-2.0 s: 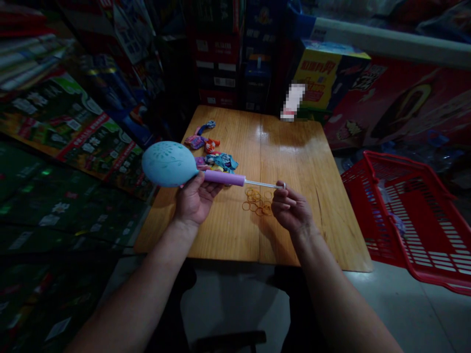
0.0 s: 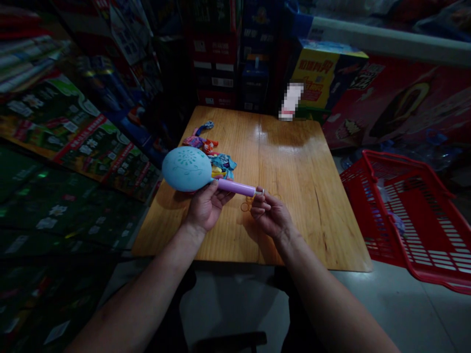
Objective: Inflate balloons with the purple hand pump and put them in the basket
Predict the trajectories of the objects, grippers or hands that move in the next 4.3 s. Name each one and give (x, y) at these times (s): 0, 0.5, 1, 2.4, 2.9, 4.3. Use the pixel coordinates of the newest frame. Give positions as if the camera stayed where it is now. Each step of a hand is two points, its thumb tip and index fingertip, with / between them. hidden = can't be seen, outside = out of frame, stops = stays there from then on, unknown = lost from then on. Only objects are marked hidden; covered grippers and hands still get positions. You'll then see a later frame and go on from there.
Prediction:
light blue patterned balloon: (187, 169) (182, 172) (180, 171) (160, 170) (179, 170) (167, 167)
purple hand pump: (235, 187) (233, 188) (232, 186) (219, 181) (234, 185) (223, 182)
left hand: (218, 183)/(220, 178) (216, 183)/(219, 177) (212, 183)/(215, 177) (203, 179)/(205, 173) (213, 181)/(216, 176) (209, 180)/(211, 175)
right hand: (260, 193)/(259, 191) (263, 193)/(262, 191) (265, 193)/(265, 189) (269, 192)/(270, 189) stops

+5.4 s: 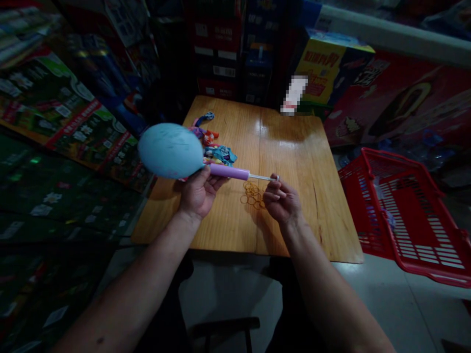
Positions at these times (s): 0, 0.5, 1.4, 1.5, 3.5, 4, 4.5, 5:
light blue patterned balloon: (171, 151) (186, 150) (182, 154) (186, 158) hidden hidden outside outside
purple hand pump: (228, 172) (236, 176) (235, 178) (236, 182) (240, 187) stops
left hand: (213, 170)/(215, 165) (216, 169)/(220, 165) (218, 174)/(222, 169) (221, 175)/(225, 171) unknown
right hand: (269, 181)/(271, 178) (266, 182)/(267, 179) (263, 181)/(257, 184) (256, 184)/(252, 188) unknown

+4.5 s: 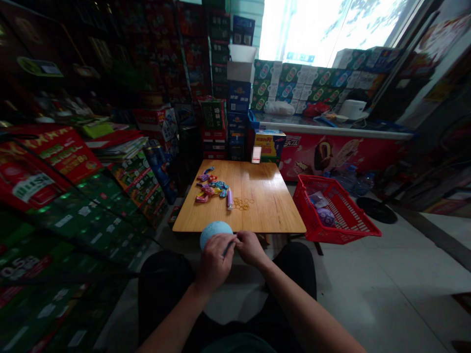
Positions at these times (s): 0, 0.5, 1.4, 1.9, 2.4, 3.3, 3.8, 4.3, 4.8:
light blue patterned balloon: (215, 234) (225, 254) (223, 232) (227, 230) (233, 232) (230, 238) (226, 230) (226, 239) (226, 231)
orange rubber band: hidden hidden (244, 205) (250, 201) (244, 202) (231, 210) stops
left hand: (238, 247)/(240, 238) (232, 244)/(234, 237) (225, 218)/(227, 219) (228, 213)/(229, 215) (232, 212)/(234, 213) (231, 214)/(228, 214) (225, 212)/(223, 209) (230, 218)/(231, 217) (230, 212)/(228, 211)
right hand: (234, 240)/(234, 246) (230, 238)/(234, 244) (246, 206)/(246, 206) (252, 201)/(252, 204) (245, 201)/(246, 205) (233, 206)/(235, 210) (230, 213)/(232, 216) (229, 213)/(234, 215) (230, 207)/(236, 211)

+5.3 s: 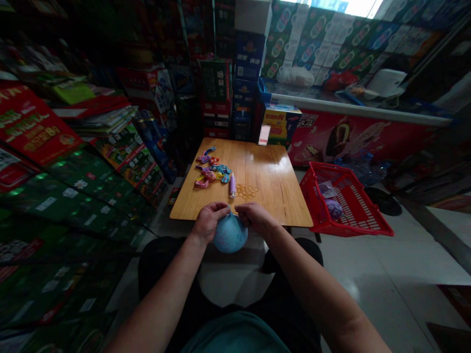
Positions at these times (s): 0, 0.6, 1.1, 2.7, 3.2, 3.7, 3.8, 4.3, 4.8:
light blue patterned balloon: (230, 234) (228, 233) (224, 238) (248, 209) (286, 205) (319, 199) (323, 198) (332, 186) (331, 195)
left hand: (231, 209)/(227, 206) (235, 217)/(236, 212) (234, 218)/(234, 214) (254, 199)/(248, 196) (308, 200)/(300, 196) (345, 191)/(338, 186) (348, 189)/(341, 185) (351, 182)/(346, 177) (327, 191)/(322, 188)
right hand: (234, 210)/(242, 212) (234, 208)/(238, 213) (231, 212)/(233, 217) (282, 205)/(281, 208) (333, 202)/(328, 203) (359, 197)/(356, 200) (360, 196)/(358, 199) (362, 197)/(363, 198) (351, 196)/(350, 197)

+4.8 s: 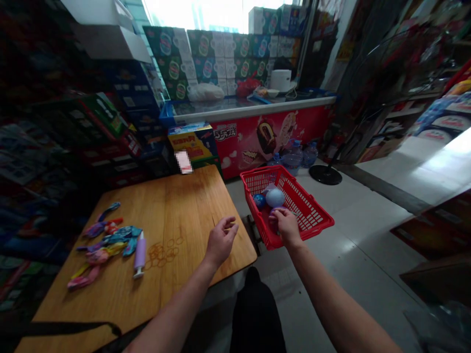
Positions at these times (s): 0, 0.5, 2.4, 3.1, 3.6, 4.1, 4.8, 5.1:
yellow balloon: (81, 270) (81, 270) (81, 270) (102, 256) (139, 256) (145, 251) (138, 266) (141, 267)
pink patterned balloon: (96, 256) (96, 256) hidden hidden (104, 265) (85, 268) (56, 272) (56, 272)
left hand: (237, 224)/(236, 218) outside/(118, 344) (87, 285)/(91, 266) (55, 270)/(53, 269) (87, 268)/(92, 264) unknown
right hand: (272, 210)/(274, 210) (215, 315)/(213, 315) (139, 272)/(143, 272) (107, 271)/(111, 269) (102, 270)/(105, 272) (112, 266)/(111, 270) (121, 262)/(115, 261) (119, 258)/(116, 257)

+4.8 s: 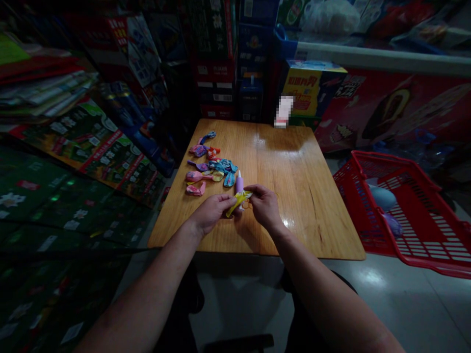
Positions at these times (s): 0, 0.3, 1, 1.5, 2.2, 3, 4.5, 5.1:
purple hand pump: (239, 189) (239, 189) (238, 190) (243, 193) (242, 198) stops
yellow balloon: (238, 201) (243, 203) (215, 179) (212, 178) (216, 177) (217, 177) (218, 179) (216, 181)
left hand: (238, 198)/(242, 205) (241, 211)/(243, 215) (215, 181)/(213, 176) (207, 180)/(208, 176) (217, 180)/(216, 176) (220, 182)/(218, 178) (222, 185)/(222, 181) (225, 189)/(223, 185)
right hand: (252, 195)/(245, 190) (254, 191)/(250, 187) (244, 202)/(243, 200) (256, 205)/(251, 202) (259, 212)/(253, 209) (251, 210)/(249, 207) (248, 210)/(250, 204) (252, 208)/(251, 202)

